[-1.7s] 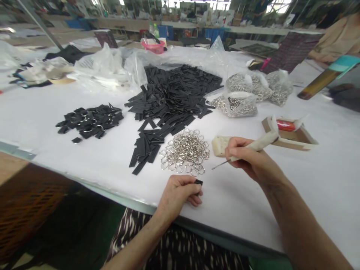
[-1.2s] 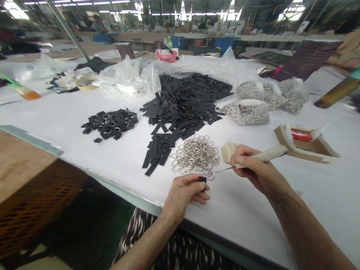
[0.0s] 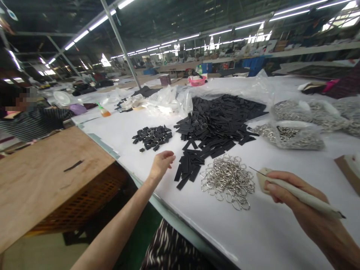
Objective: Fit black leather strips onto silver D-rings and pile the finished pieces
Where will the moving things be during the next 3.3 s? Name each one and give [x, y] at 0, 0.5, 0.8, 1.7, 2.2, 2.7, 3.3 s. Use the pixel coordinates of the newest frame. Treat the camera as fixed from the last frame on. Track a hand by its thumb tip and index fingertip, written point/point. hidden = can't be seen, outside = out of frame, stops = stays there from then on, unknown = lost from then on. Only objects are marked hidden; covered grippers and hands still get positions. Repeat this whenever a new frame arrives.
white-handled needle tool: [301, 196] [268, 204] [250, 205] [242, 209] [244, 207] [270, 202] [274, 198]
black leather strip: hidden hidden hidden [189, 181] [189, 182] [213, 179] [235, 202]
left hand: [174, 154]/[173, 153] [194, 168]/[190, 165] [190, 177]/[188, 176] [190, 170]/[190, 167] [195, 164]/[198, 162] [216, 178]/[214, 176] [241, 203]/[244, 201]
right hand: [269, 186]/[269, 178] [256, 197]/[248, 192] [250, 203]/[243, 199] [245, 201]/[237, 203] [246, 198]/[236, 199] [254, 193]/[255, 193] [258, 193]/[260, 193]

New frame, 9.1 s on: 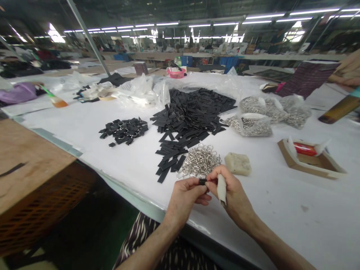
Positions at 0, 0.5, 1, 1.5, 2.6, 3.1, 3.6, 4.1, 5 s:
white-handled needle tool: [222, 187] [221, 186] [220, 187] [219, 188] [265, 157] [258, 158] [267, 163] [255, 165] [250, 166]
black leather strip: [202, 182] [202, 182] [201, 182] [201, 182] [206, 176] [209, 178] [211, 177] [212, 179] [214, 185]
silver D-ring: hidden hidden hidden hidden [210, 180] [214, 183] [217, 182] stops
left hand: [209, 187]/[209, 189] [208, 186]/[207, 190] [207, 186]/[202, 187] [206, 185]/[205, 188] [211, 176]/[208, 179] [214, 178]/[212, 180] [216, 179]/[216, 181] [217, 182]/[219, 183] [218, 187]/[219, 194]
right hand: [209, 183]/[212, 183] [208, 184]/[212, 183] [209, 184]/[212, 184] [208, 183]/[211, 184] [248, 154]/[250, 162] [245, 156]/[246, 163] [244, 159]/[246, 168] [234, 165]/[237, 173] [229, 168]/[235, 177]

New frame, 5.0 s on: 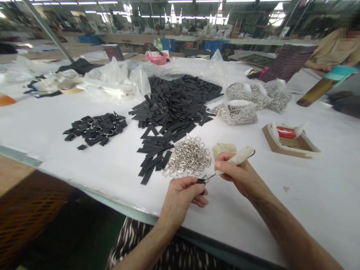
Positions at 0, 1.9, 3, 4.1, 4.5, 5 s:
white-handled needle tool: [237, 159] [234, 167] [211, 180] [188, 179] [196, 188] [213, 177]
black leather strip: hidden hidden hidden hidden [176, 180] [189, 189]
left hand: [205, 185]/[207, 192] [115, 157]/[116, 156] [167, 161]/[167, 158] unknown
right hand: [216, 163]/[222, 172] [215, 166]/[214, 158] [206, 176]/[206, 178] [186, 181]/[185, 181] [197, 180]/[192, 181] [208, 182]/[205, 177]

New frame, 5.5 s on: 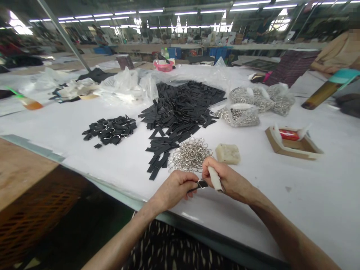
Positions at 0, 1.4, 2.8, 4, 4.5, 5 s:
white-handled needle tool: [214, 177] [205, 196] [209, 181] [203, 176] [213, 180] [211, 181]
black leather strip: [202, 184] [186, 178] [189, 176] [192, 170] [194, 176] [193, 177]
left hand: [197, 185]/[200, 193] [187, 176]/[186, 176] [192, 177]/[193, 179] unknown
right hand: [208, 182]/[208, 178] [198, 187]/[199, 198] [198, 179]/[202, 176] [200, 177]/[199, 172] [201, 179]/[203, 175] [201, 179]/[202, 176]

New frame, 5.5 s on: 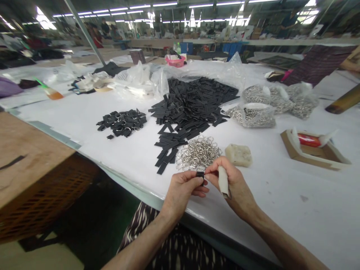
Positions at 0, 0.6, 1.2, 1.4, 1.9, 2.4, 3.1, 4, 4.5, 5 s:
white-handled needle tool: [223, 180] [228, 176] [277, 150] [268, 150] [260, 151] [271, 155] [253, 160] [267, 159] [251, 166] [232, 173]
black leather strip: [200, 175] [199, 178] [205, 172] [207, 172] [209, 173] [210, 173] [211, 175] [204, 182] hidden hidden
silver D-ring: hidden [203, 183] [209, 177] [212, 177] [214, 179] [216, 175] [217, 175] hidden hidden hidden
left hand: [205, 179]/[206, 182] [204, 178]/[206, 181] [210, 172]/[210, 176] [213, 172]/[212, 176] [216, 174]/[214, 178] [214, 175]/[217, 178] [215, 178]/[219, 181] [207, 180]/[208, 187] [160, 150]/[156, 150] [160, 149]/[161, 149]
right hand: [209, 176]/[211, 174] [213, 171]/[218, 172] [253, 147]/[257, 153] [250, 149]/[253, 154] [245, 151]/[248, 155] [245, 155]/[251, 161] [230, 164]/[234, 168] [239, 157]/[243, 161] [226, 163]/[227, 163] [221, 170]/[217, 167]

